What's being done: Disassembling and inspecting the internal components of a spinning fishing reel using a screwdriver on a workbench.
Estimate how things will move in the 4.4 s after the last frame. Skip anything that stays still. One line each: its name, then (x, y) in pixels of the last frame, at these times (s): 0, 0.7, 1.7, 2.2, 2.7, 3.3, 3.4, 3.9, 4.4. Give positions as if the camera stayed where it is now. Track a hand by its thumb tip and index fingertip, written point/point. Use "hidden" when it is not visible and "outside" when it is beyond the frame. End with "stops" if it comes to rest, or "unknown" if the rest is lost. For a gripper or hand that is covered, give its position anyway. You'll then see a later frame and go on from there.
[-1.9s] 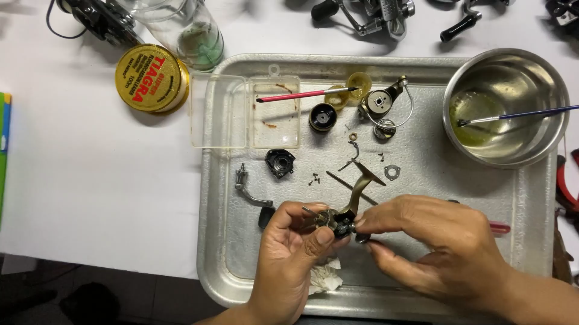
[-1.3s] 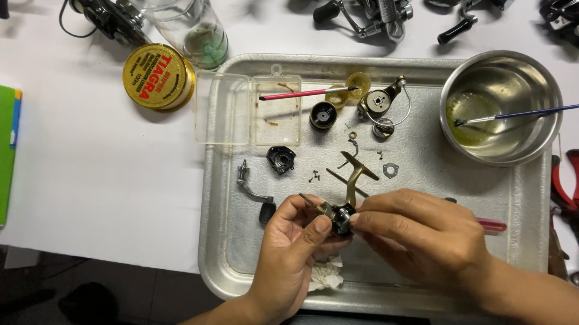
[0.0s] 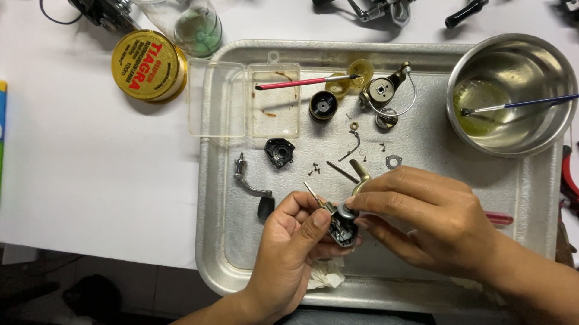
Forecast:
bronze spinning reel body: (343, 227) (343, 235) (343, 239) (344, 239) (344, 242) (343, 240) (344, 240) (346, 231) (345, 232)
round silver drive gear: (347, 211) (351, 218) (353, 229) (355, 227) (356, 231) (353, 231) (353, 230) (355, 221) (355, 224)
left hand: (325, 214)/(320, 213) (328, 216)/(329, 218) (330, 219)/(327, 221) (329, 217)/(330, 222) (331, 217)/(332, 225) (330, 217)/(332, 223) (329, 217)/(331, 223) (340, 231)/(331, 218) (340, 233)/(326, 217)
right hand: (360, 220)/(351, 204) (366, 228)/(363, 225) (359, 246)/(360, 228) (362, 240)/(357, 225) (360, 242)/(361, 229) (360, 235)/(357, 228) (360, 235)/(355, 229) (359, 227)/(369, 223) (368, 222)/(362, 224)

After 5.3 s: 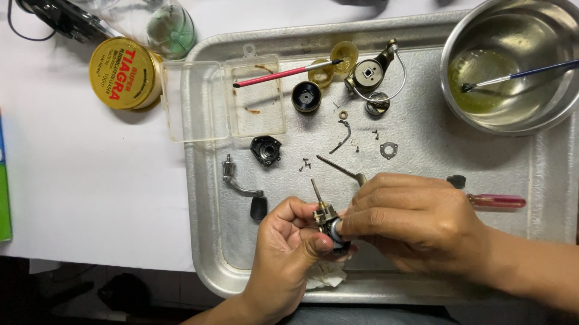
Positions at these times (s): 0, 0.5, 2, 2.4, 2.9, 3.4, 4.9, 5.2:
round silver drive gear: (337, 230) (342, 229) (338, 231) (338, 231) (337, 225) (334, 213) (334, 215) (331, 218)
left hand: (330, 238)/(317, 216) (318, 224)/(324, 212) (318, 220)/(325, 218) (319, 221)/(323, 218) (320, 221)/(323, 209) (315, 223)/(307, 206) (321, 222)/(315, 206) (321, 222)/(313, 207)
right hand: (358, 230)/(342, 229) (363, 231)/(345, 223) (373, 238)/(339, 228) (378, 239)/(340, 229) (369, 233)/(340, 221) (334, 226)/(340, 209) (339, 230)/(344, 219) (338, 231)/(340, 223)

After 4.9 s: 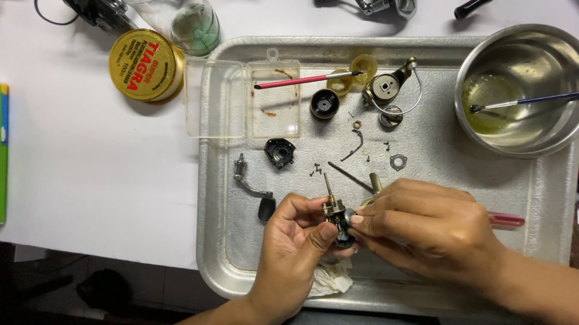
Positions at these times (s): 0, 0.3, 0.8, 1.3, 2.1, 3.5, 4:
bronze spinning reel body: (341, 227) (339, 227) (337, 226) (343, 231) (354, 236) (337, 227) (307, 207)
round silver drive gear: (350, 218) (348, 221) (343, 224) (346, 225) (354, 231) (329, 235) (299, 215)
left hand: (333, 226)/(325, 210) (332, 225)/(323, 211) (331, 226)/(321, 212) (326, 219)/(328, 217) (334, 227)/(338, 222) (324, 234)/(321, 214) (295, 216)/(290, 197)
right hand: (354, 233)/(360, 223) (354, 234)/(356, 227) (363, 238)/(350, 228) (355, 246)/(350, 222) (372, 257)/(379, 246) (417, 214)/(417, 187) (404, 185)/(401, 180)

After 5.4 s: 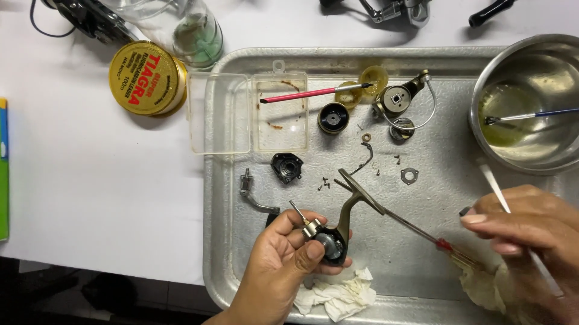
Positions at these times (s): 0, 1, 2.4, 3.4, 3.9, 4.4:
bronze spinning reel body: (337, 238) (345, 241) (348, 250) (334, 233) (338, 244) (343, 247)
round silver drive gear: (327, 246) (336, 246) (344, 260) (321, 239) (326, 245) (331, 246)
pink-handled flat screwdriver: (520, 237) (503, 223) (436, 308) (484, 283) (446, 250) (437, 242)
left hand: (321, 244)/(323, 225) (331, 241)/(333, 228) (345, 263)/(335, 238) (314, 237)/(331, 207) (324, 239)/(341, 220) (330, 238)/(347, 224)
right hand: (511, 244)/(475, 222) (412, 237)/(419, 227) (380, 285)/(370, 275) (468, 321)/(432, 252) (478, 270)/(443, 237) (422, 315)/(408, 233)

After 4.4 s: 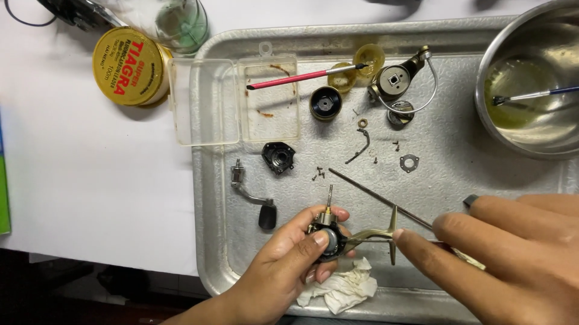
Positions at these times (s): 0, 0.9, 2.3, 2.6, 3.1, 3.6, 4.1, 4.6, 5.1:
bronze spinning reel body: (339, 242) (341, 239) (337, 235) (329, 236) (327, 246) (319, 245) (331, 247) (337, 249) (327, 248)
round silver drive gear: (327, 241) (332, 241) (329, 239) (317, 244) (317, 257) (310, 255) (328, 257) (334, 260) (323, 258)
pink-handled flat screwdriver: (434, 242) (366, 242) (351, 239) (387, 264) (394, 266) (400, 267) (406, 269) (432, 280) (403, 284)
left hand: (325, 233)/(345, 217) (330, 233)/(343, 220) (329, 237)/(337, 222) (317, 248)/(321, 224) (315, 264)/(316, 240) (310, 261)/(310, 237) (325, 264)/(327, 235) (335, 273)/(328, 244) (322, 263)/(324, 238)
right hand: (418, 318)/(405, 229) (414, 244)/(433, 279) (381, 245)/(419, 286) (407, 274)/(405, 264) unknown

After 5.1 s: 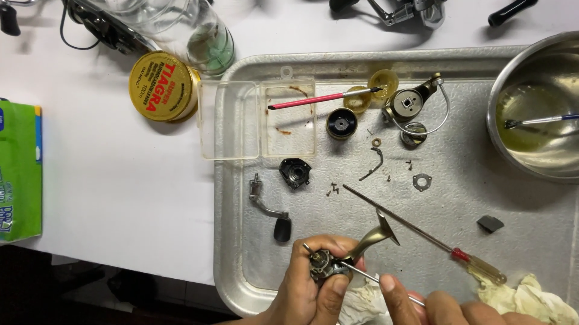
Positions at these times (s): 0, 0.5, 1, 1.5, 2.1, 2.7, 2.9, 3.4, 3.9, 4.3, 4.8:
bronze spinning reel body: (344, 262) (339, 261) (335, 265) (326, 259) (336, 243) (344, 257) (343, 259) (348, 273) (357, 282) (356, 280) (353, 271)
round silver drive gear: (340, 272) (336, 270) (330, 275) (323, 267) (330, 245) (335, 256) (334, 257) (338, 269) (348, 276) (347, 277) (343, 268)
pink-handled flat screwdriver: (417, 302) hidden hidden hidden (417, 242) (410, 241) (412, 240) (435, 258) (465, 269) (476, 261) (484, 242)
left hand: (339, 276)/(341, 253) (337, 278)/(331, 257) (330, 281)/(324, 262) (327, 275)/(322, 255) (325, 240)/(332, 232) (336, 245)/(349, 243) (335, 247)/(350, 242) (341, 256)/(354, 253) (349, 266)/(367, 264) (349, 268)/(364, 265) (342, 259)/(356, 256)

